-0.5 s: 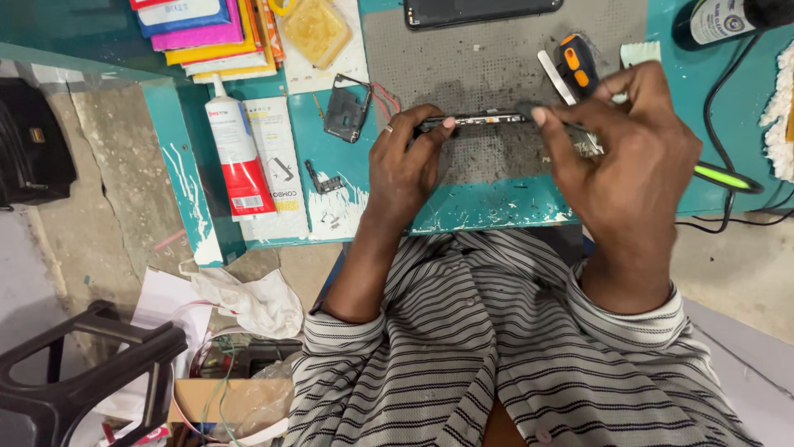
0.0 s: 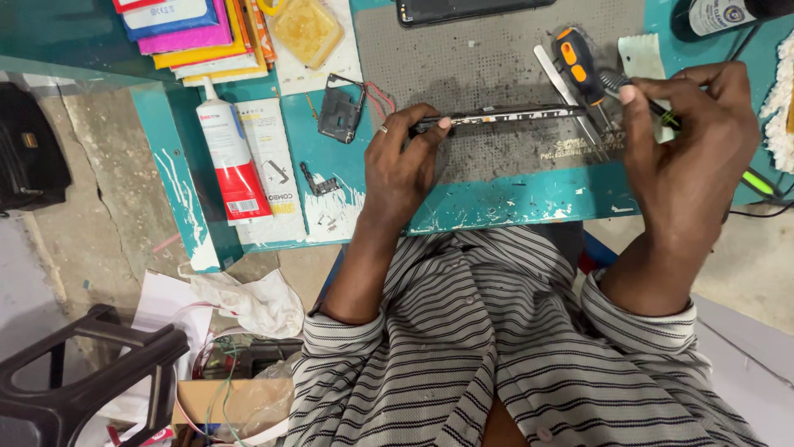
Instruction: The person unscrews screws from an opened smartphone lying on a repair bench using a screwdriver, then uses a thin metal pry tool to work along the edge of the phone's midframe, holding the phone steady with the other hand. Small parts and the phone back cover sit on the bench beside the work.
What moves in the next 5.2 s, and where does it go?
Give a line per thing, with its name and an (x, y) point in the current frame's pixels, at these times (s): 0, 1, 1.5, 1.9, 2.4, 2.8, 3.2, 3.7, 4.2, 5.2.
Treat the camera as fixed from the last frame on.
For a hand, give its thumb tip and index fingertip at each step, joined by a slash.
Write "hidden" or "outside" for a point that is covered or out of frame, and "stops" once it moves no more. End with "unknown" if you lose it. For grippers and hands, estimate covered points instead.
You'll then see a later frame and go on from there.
green and black toothbrush: (689, 134) (672, 89) stops
left hand: (439, 133)/(443, 123) (441, 135)/(442, 127) (437, 127)/(419, 107) (437, 128)/(415, 109) (453, 138)/(451, 121) (461, 122)/(466, 113) (461, 114)/(459, 113) (464, 121)/(469, 114) stops
right hand: (631, 108)/(643, 97) (488, 132)/(487, 125) (474, 127)/(496, 120) (470, 127)/(493, 123) (489, 128)/(514, 110) (489, 129)/(511, 108) (487, 128)/(510, 110) (486, 128)/(510, 110) (486, 126)/(509, 108) (489, 123)/(513, 103)

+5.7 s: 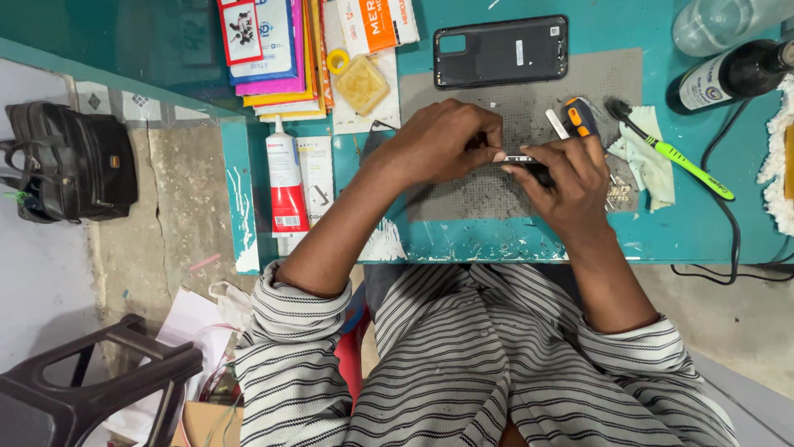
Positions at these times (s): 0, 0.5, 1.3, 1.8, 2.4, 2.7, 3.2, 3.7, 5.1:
left hand: (498, 160)/(487, 149) (499, 163)/(489, 150) (501, 164)/(498, 154) (472, 172)/(453, 167) (489, 192)/(480, 167) (479, 182)/(477, 164) (473, 177)/(477, 161) (479, 170)/(462, 159) (478, 172)/(470, 164)

